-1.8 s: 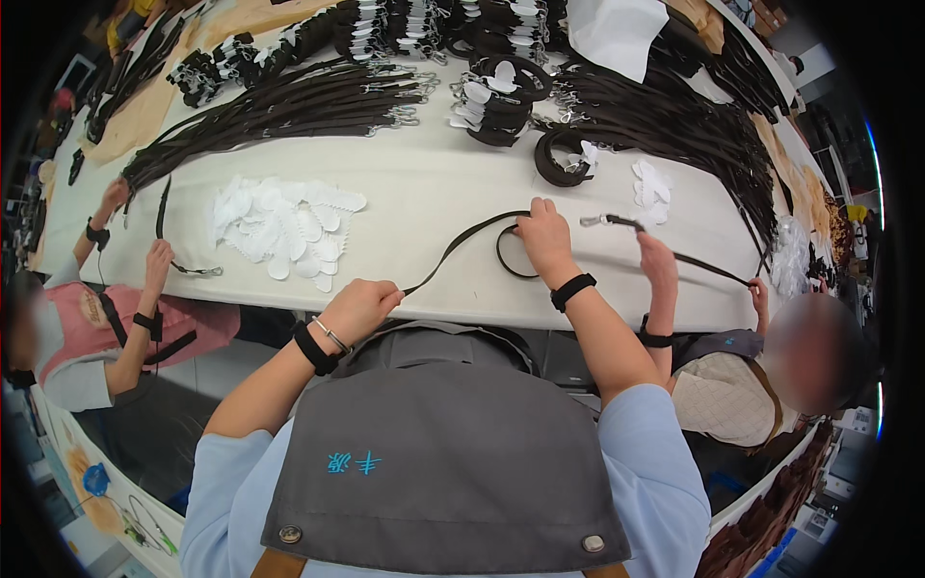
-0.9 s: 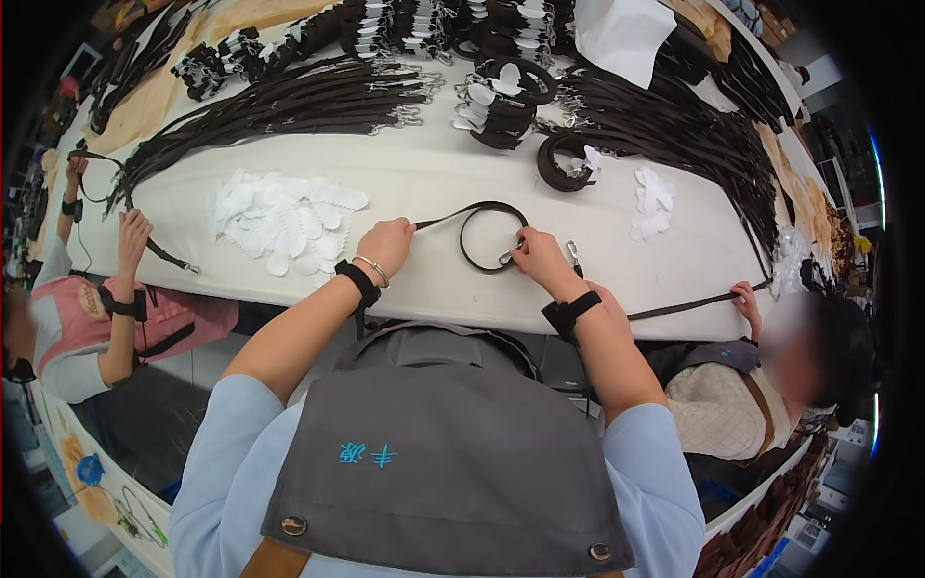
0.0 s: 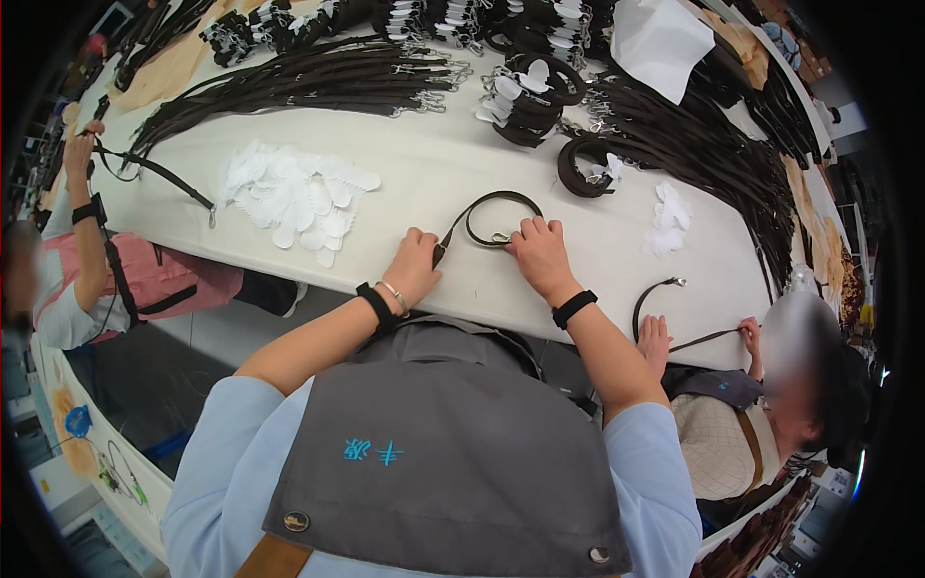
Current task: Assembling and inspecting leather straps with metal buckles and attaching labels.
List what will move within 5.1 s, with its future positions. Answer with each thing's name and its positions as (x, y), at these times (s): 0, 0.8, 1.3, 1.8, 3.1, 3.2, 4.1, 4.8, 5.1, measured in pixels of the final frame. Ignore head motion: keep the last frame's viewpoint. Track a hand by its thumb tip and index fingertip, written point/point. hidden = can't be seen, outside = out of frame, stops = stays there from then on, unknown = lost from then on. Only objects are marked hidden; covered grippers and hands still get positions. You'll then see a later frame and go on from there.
dark brown leather strap with metal clasps: (494, 223) (479, 243) (466, 251) (455, 249) (459, 247) (459, 247) (471, 251) (465, 253) (462, 246)
left hand: (440, 269)/(432, 239) (439, 243)/(437, 245) (434, 233)/(429, 229) (418, 233)/(422, 237) (401, 240)/(399, 254) (400, 240)/(398, 255) (431, 248)/(427, 243) (455, 221)/(460, 213) (428, 229)/(423, 229)
right hand: (512, 249)/(522, 249) (459, 238)/(463, 209) (463, 229)/(472, 219) (473, 229)/(483, 218) (490, 233)/(502, 224) (490, 233)/(501, 224) (487, 251)/(505, 258) (462, 288)/(464, 240) (459, 278)/(464, 238)

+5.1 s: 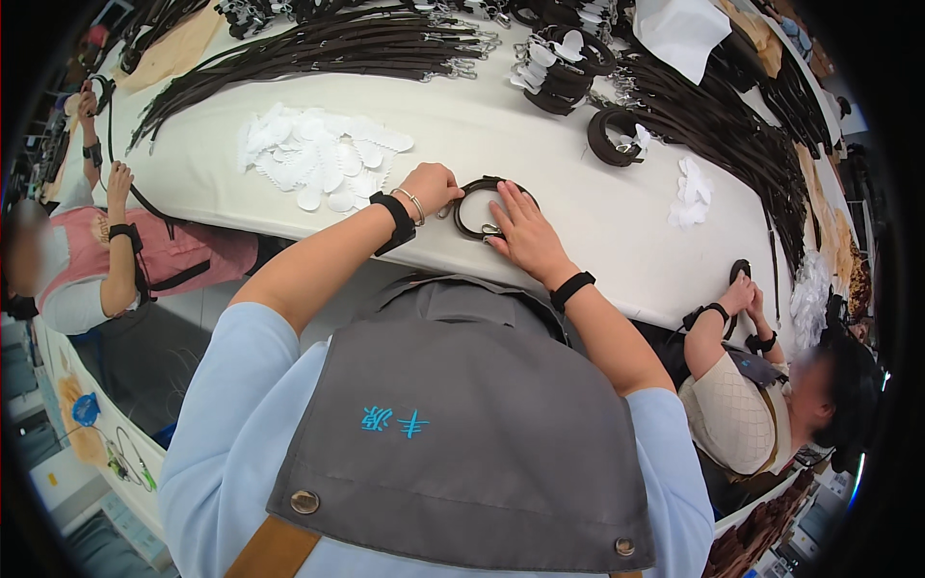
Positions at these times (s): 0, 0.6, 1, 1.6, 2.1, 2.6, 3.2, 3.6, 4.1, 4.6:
dark brown leather strap with metal clasps: (493, 211) (500, 202) (513, 206) (508, 207) (511, 207) (510, 206) (511, 210) (513, 209) stops
left hand: (459, 193)/(453, 193) (470, 190)/(466, 173) (475, 230)/(493, 207) (467, 216)/(475, 208) (471, 229)/(479, 210) (474, 234)/(483, 210) (474, 238)/(483, 209) (477, 238)/(486, 204) (476, 235)/(486, 203) (480, 228)/(485, 204)
right hand: (490, 242)/(496, 202) (489, 246)/(492, 217) (486, 232)/(495, 224) (500, 235)/(508, 225) (498, 248)/(508, 234) (497, 246)/(506, 230) (575, 217)/(573, 209) (507, 249)/(506, 222) (507, 227)/(506, 222) (500, 245)/(507, 228)

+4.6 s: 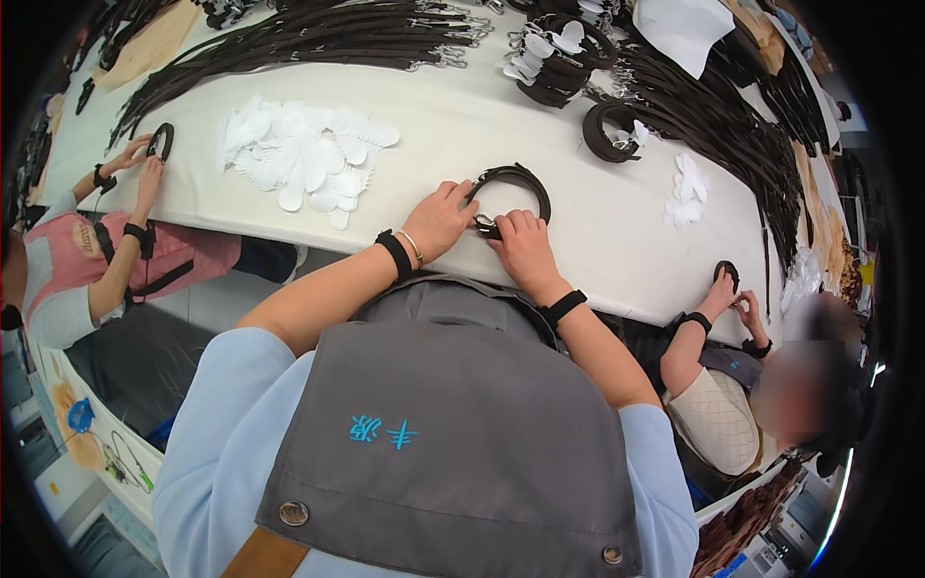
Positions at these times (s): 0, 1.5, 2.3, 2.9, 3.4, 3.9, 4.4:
dark brown leather strap with metal clasps: (509, 202) (494, 217) (504, 210) (512, 204) (514, 204) (521, 211) (517, 225)
left hand: (469, 226)/(474, 201) (453, 136)/(442, 133) (459, 216)/(450, 214) (476, 221)/(483, 207) (469, 223)/(476, 213) (494, 247)/(497, 203) (482, 227)/(500, 202)
right hand: (490, 243)/(497, 225) (489, 262)/(501, 246) (495, 236)/(512, 229) (496, 239)/(505, 224) (500, 240)/(506, 220) (500, 216)/(499, 207) (526, 205)/(530, 182)

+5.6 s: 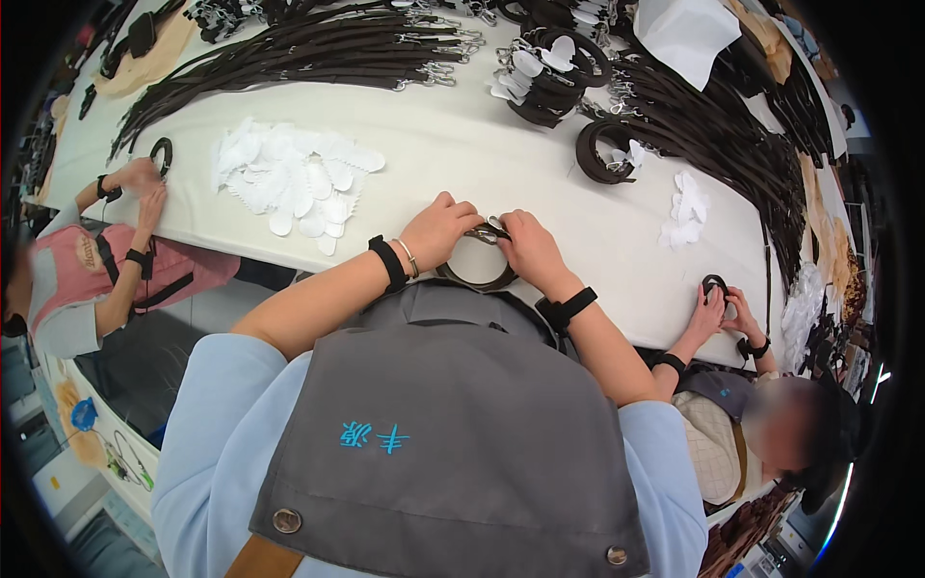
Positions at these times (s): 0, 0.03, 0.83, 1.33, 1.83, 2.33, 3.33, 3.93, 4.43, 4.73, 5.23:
left hand: (455, 236)/(479, 217) (455, 236)/(480, 217) (447, 232)/(464, 215) (456, 232)/(482, 222) (457, 229)/(461, 210) (464, 242)/(472, 214) (453, 236)/(453, 216) (441, 233)/(469, 219) (438, 232)/(472, 220) (450, 232)/(483, 228) (460, 214)/(488, 202)
right hand: (500, 243)/(505, 227) (499, 243)/(504, 226) (499, 241)/(508, 228) (501, 223)/(501, 220) (501, 220)/(502, 221) (486, 215)/(485, 217) (495, 245)/(509, 239) (500, 243)/(508, 237) (504, 239)/(505, 246) (503, 232)/(506, 241) (492, 228)/(496, 226)

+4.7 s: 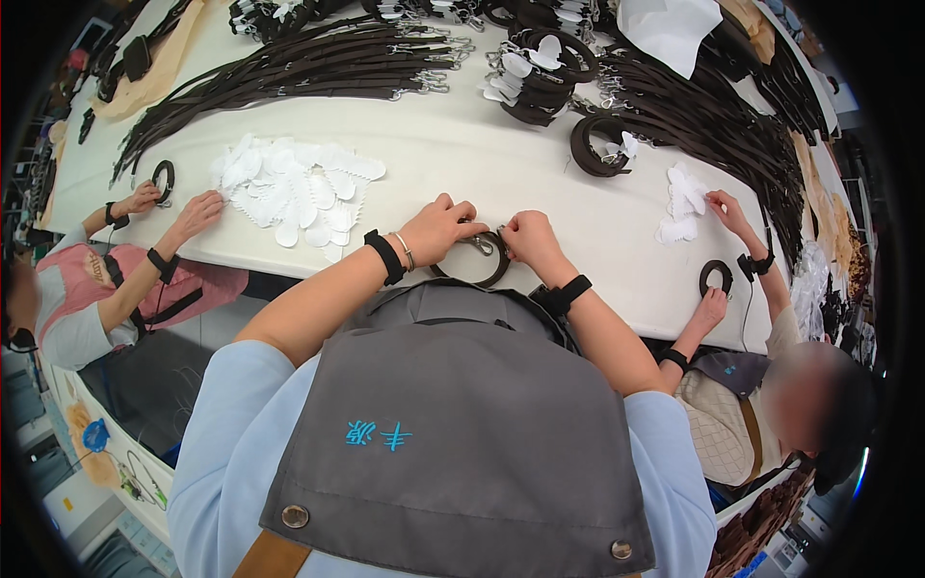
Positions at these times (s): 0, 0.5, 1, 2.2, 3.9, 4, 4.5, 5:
dark brown leather strap with metal clasps: (470, 256) (476, 246) (484, 244) (468, 261) (460, 236) (461, 236) (463, 240) (461, 244)
left hand: (453, 236)/(485, 229) (462, 217)/(488, 203) (478, 201)/(493, 177) (436, 248)/(455, 228) (442, 206)/(443, 196) (442, 206)/(446, 199) stops
right hand: (505, 232)/(508, 241) (494, 229)/(497, 227) (516, 216)/(501, 225) (518, 236)/(500, 238) (482, 298)/(487, 288) (491, 295)/(494, 288) (482, 238)/(498, 214) (479, 223)/(483, 211)

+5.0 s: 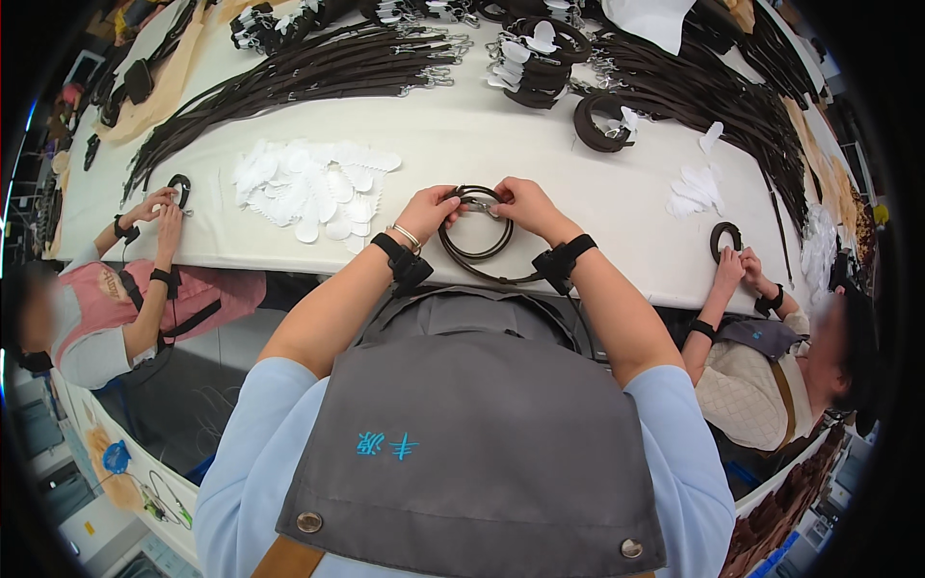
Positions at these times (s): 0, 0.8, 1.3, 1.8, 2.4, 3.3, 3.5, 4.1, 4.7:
left hand: (456, 200)/(463, 192) (460, 208)/(467, 183) (457, 209)/(469, 179) (455, 208)/(468, 179) (457, 210)/(475, 182) (468, 205)/(475, 181) (464, 205)/(474, 190) (459, 212)/(469, 189) (440, 233)/(450, 231)
right hand: (492, 208)/(496, 196) (505, 211)/(502, 190) (556, 294)/(550, 287) (569, 288)/(565, 283) (534, 199)/(535, 188) (498, 208)/(504, 193) (499, 214)/(502, 193) (504, 282)/(506, 269) (516, 283)/(518, 282)

